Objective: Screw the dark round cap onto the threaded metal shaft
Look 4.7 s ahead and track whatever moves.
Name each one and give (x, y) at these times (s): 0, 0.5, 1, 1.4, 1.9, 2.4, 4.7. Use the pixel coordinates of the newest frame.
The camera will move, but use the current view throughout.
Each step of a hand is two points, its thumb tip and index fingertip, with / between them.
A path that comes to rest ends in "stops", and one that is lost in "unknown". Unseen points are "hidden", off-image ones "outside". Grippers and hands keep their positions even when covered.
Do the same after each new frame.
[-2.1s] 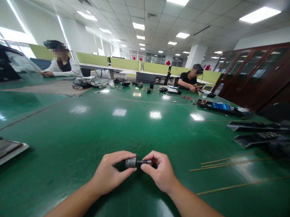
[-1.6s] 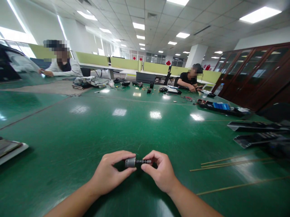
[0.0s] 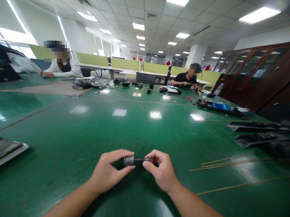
left hand: (132, 165)/(133, 155) (132, 165)/(133, 155) (131, 164)/(133, 154) (131, 164)/(132, 155) (130, 165)/(132, 154) (130, 164)/(131, 154) (144, 179)/(150, 170)
right hand: (144, 162)/(145, 162) (145, 161)/(146, 161) (146, 161)/(147, 161) (146, 161)/(147, 161) (147, 161)/(148, 161) (149, 160)/(150, 160) (146, 176)/(141, 181)

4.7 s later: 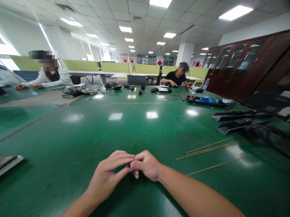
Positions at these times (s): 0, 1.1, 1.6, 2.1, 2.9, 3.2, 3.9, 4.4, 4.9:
right hand: (130, 164)/(128, 170) (134, 163)/(127, 165) (133, 164)/(127, 165) (139, 153)/(132, 157) (132, 153)/(133, 149) (132, 153)/(134, 151) stops

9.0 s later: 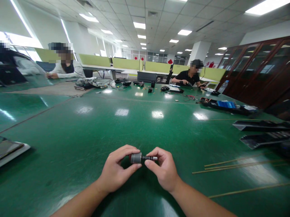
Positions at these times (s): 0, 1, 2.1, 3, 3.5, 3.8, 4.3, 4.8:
dark coil spring: (149, 158) (150, 157) (152, 156) (153, 155) (154, 155) (155, 155) stops
right hand: (147, 161)/(148, 160) (148, 159)/(149, 159) (149, 159)/(151, 158) (151, 158)/(152, 158) (151, 157)/(153, 157) stops

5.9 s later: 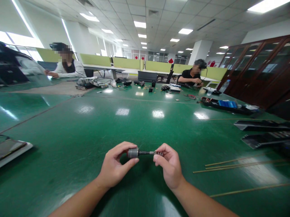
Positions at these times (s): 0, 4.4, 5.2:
gray cylindrical part with metal shaft: (135, 153) (106, 150) (140, 155)
dark coil spring: (159, 154) hidden (148, 155)
left hand: (137, 159)/(136, 148) (107, 157)/(108, 141) (138, 160)/(141, 149)
right hand: (156, 154)/(158, 155) (143, 167)/(141, 159) (143, 160)/(143, 152)

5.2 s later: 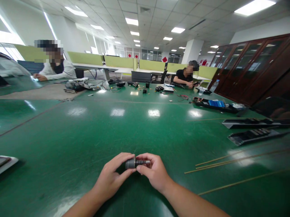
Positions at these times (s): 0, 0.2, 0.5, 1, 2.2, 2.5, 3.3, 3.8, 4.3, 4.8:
right hand: (136, 168)/(136, 160) (136, 169)/(136, 161) (136, 169)/(136, 161) (136, 168)/(135, 163) (136, 166)/(137, 166) stops

